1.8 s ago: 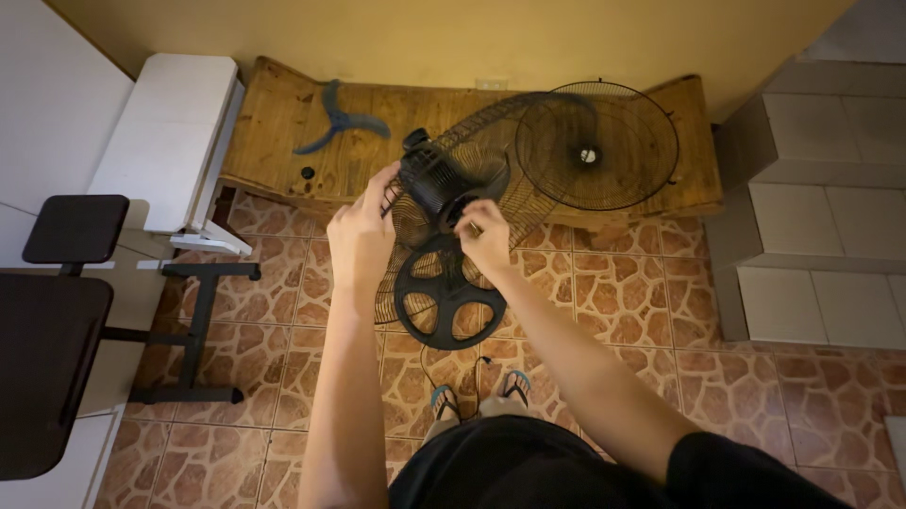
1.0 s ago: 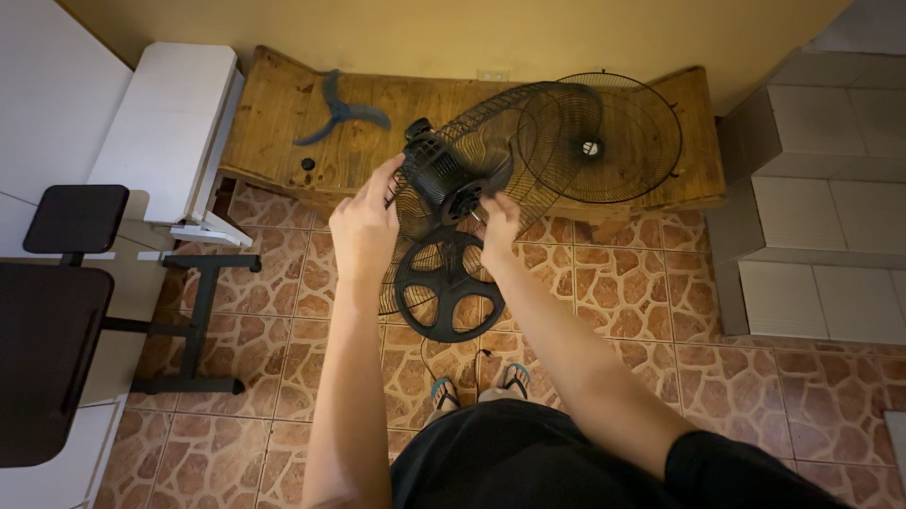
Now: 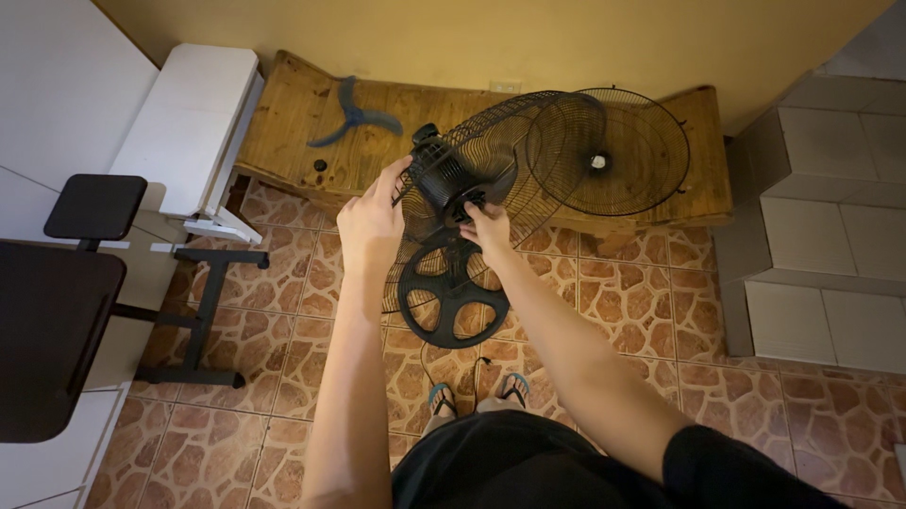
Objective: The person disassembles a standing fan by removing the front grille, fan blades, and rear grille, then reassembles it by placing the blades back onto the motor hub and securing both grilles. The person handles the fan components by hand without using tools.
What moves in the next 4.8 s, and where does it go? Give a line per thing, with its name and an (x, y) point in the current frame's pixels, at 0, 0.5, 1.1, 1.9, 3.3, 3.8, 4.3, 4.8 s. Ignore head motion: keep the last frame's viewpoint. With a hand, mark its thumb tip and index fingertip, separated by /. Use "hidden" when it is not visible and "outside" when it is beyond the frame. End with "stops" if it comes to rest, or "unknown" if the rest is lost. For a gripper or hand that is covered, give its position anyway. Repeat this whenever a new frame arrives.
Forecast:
black rear wire grille: (488, 181) (471, 194) stops
black ring lock nut: (471, 211) (497, 247) (398, 336) (273, 256) (345, 199) (332, 173) stops
left hand: (396, 198)/(403, 157) (404, 205)/(407, 177) (386, 350)/(388, 334) (252, 258)/(257, 248) (346, 220)/(349, 222) (300, 202)/(304, 190) (335, 319)/(350, 291) (400, 276)/(378, 230)
right hand: (465, 205)/(483, 201) (483, 252)/(502, 232) (392, 356)/(385, 319) (278, 253)/(280, 246) (353, 204)/(354, 199) (314, 193)/(317, 186) (343, 304)/(355, 285) (440, 264)/(451, 242)

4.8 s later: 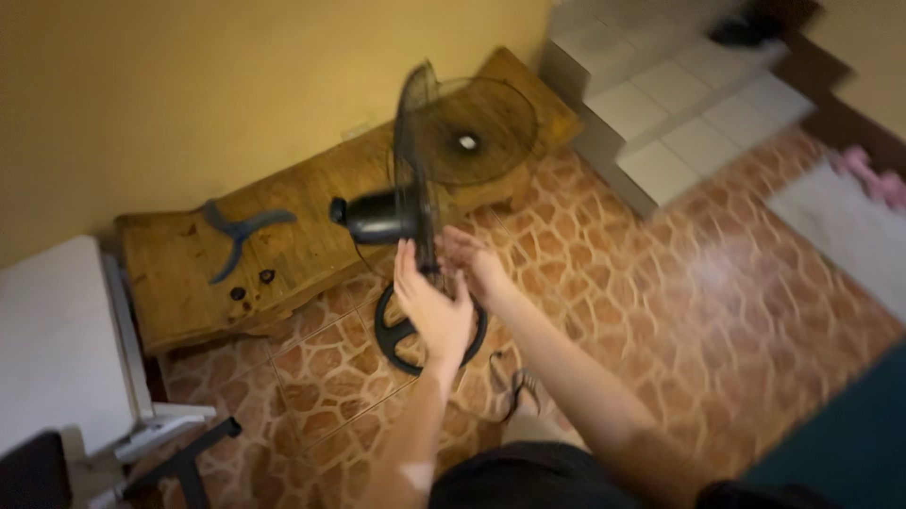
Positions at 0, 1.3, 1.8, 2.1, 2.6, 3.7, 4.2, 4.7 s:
black rear wire grille: (422, 177) (426, 195) (462, 185) (442, 116) (341, 71) (361, 180) (365, 182) (368, 189)
left hand: (451, 270)/(407, 243) (408, 281)/(378, 268) (385, 278)/(365, 261) (322, 242)/(312, 226) (231, 187)/(220, 178) (343, 255)/(332, 246) (342, 257)/(338, 251) (351, 261)/(344, 263)
right hand: (455, 250)/(447, 228) (490, 304)/(482, 290) (516, 281)/(515, 265) (533, 196)/(535, 177) (485, 92)/(475, 73) (447, 197)/(455, 192) (452, 218)/(461, 210) (451, 224)/(469, 208)

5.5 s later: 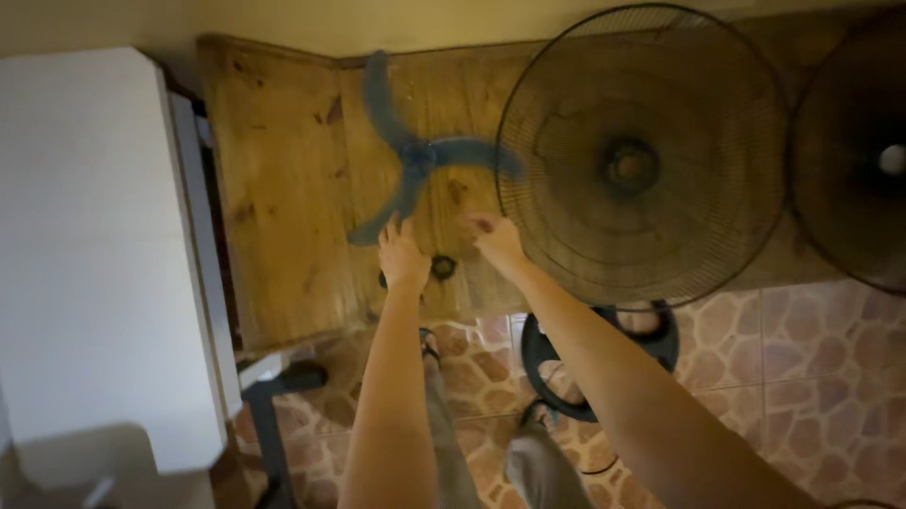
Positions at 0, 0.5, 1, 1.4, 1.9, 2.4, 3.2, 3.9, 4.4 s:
black ring lock nut: (442, 267) (442, 267) (404, 251) (413, 217) stops
blue three-wing fan blade: (416, 156) (377, 159) (338, 145) stops
small black blade cap: (385, 280) (385, 280) (356, 270) (363, 245) stops
left hand: (419, 252)/(410, 217) (376, 265)/(372, 246) (384, 306)/(394, 284) (398, 307)/(402, 290) (471, 399)/(468, 379) (433, 410)/(432, 384) (306, 350)/(296, 338) (478, 336)/(487, 306) (714, 501)/(704, 446)
right hand: (471, 227)/(469, 218) (406, 215)/(410, 202) (422, 281)/(428, 249) (451, 282)/(459, 257) (614, 377)/(607, 355) (688, 374)/(633, 349) (656, 368)/(614, 346) (693, 454)/(652, 417) (764, 492)/(742, 457)

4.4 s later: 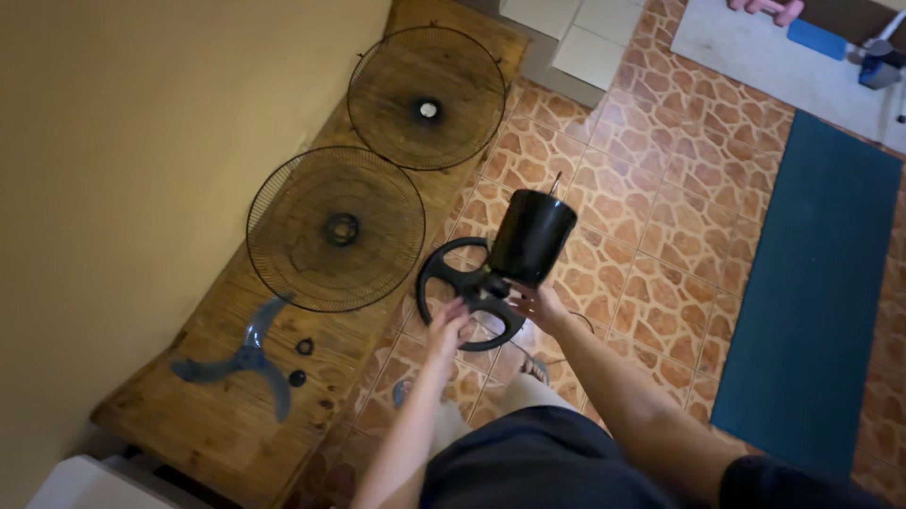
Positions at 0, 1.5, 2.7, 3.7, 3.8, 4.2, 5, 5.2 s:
black fan stand with motor: (525, 247) (550, 235) (490, 187) (547, 182) stops
black power cord: (580, 320) (580, 320) (580, 320) (485, 290) (479, 281) (507, 272) (466, 256) (458, 235)
left hand: (462, 315)/(459, 300) (496, 209)/(476, 204) (472, 234)/(462, 226) (451, 278)/(459, 272) (418, 261)/(431, 255) (486, 289)/(471, 289) (468, 279)/(455, 268) (480, 285)/(468, 278)
right hand: (529, 280)/(516, 278) (529, 221)/(507, 219) (502, 230)/(485, 237) (487, 276)/(485, 298) (495, 280)/(496, 299) (525, 237)/(520, 246) (513, 233)/(505, 238) (528, 238)/(519, 242)

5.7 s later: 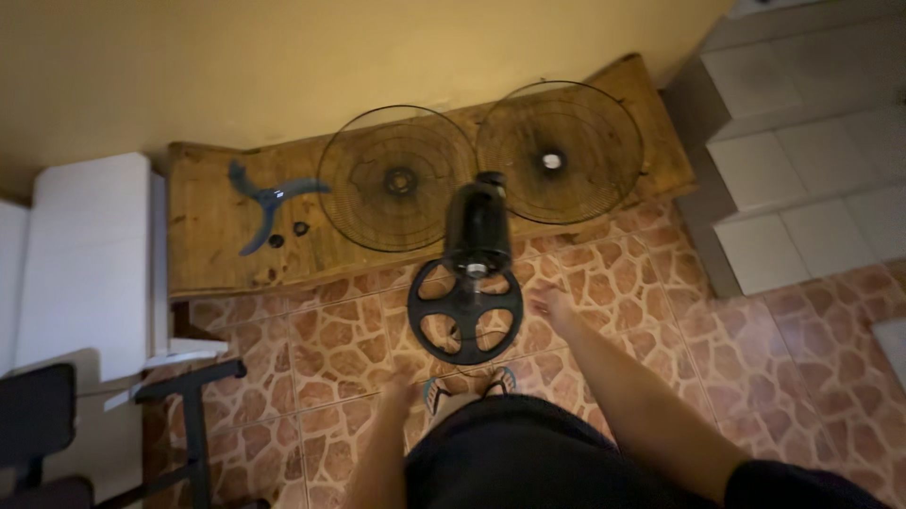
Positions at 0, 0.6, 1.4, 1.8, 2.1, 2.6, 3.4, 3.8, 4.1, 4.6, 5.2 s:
black rear wire grille: (399, 180) (399, 180) (399, 180) (399, 180) (412, 192) (396, 188) (277, 247) (222, 249) (221, 250) (203, 245) (195, 237)
black ring lock nut: (300, 228) (300, 228) (300, 228) (300, 228) (300, 228) (300, 228) (300, 228) (300, 228) (300, 228) (324, 221) (208, 289)
left hand: (409, 357)/(410, 353) (399, 327)/(398, 322) (404, 286)/(405, 281) (375, 273)/(374, 274) (390, 270)/(391, 275) (376, 264)/(370, 260) (253, 339)/(243, 339) (226, 360)/(216, 368) (231, 365)/(220, 371) (220, 346)/(208, 352) (221, 359)/(209, 356)
right hand: (542, 283)/(535, 276) (534, 292)/(528, 281) (434, 290)/(433, 284) (399, 265)/(399, 264) (395, 280)/(395, 270) (381, 257)/(384, 257) (342, 286)/(339, 281) (343, 249)/(340, 229) (352, 242)/(349, 232) (342, 231)/(345, 223) (235, 305)/(230, 295)

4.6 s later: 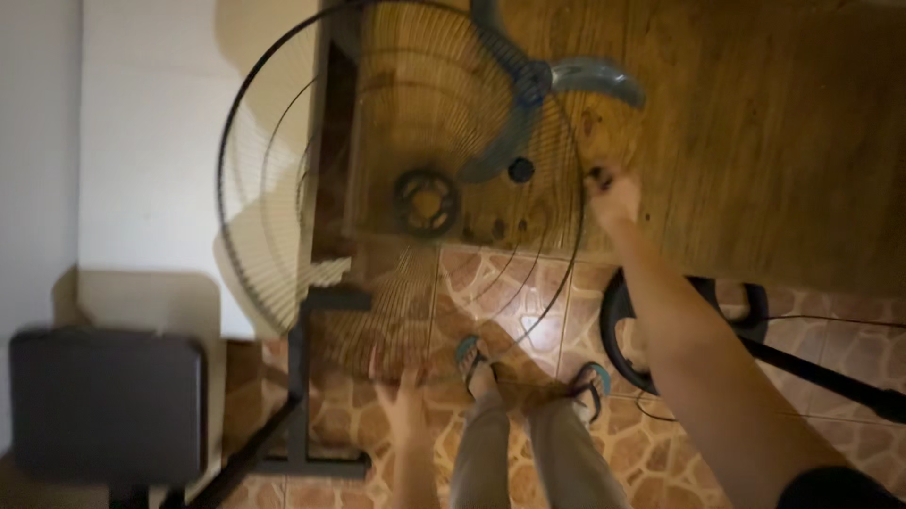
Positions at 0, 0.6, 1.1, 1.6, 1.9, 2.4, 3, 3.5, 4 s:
black rear wire grille: (423, 201) (505, 278) outside outside outside outside outside outside outside
black ring lock nut: (599, 178) (586, 498) hidden hidden hidden outside outside outside outside
left hand: (412, 360)/(380, 344) (473, 460)/(432, 421) outside outside outside outside outside outside outside
right hand: (589, 182)/(598, 168) (550, 426)/(535, 395) outside unknown

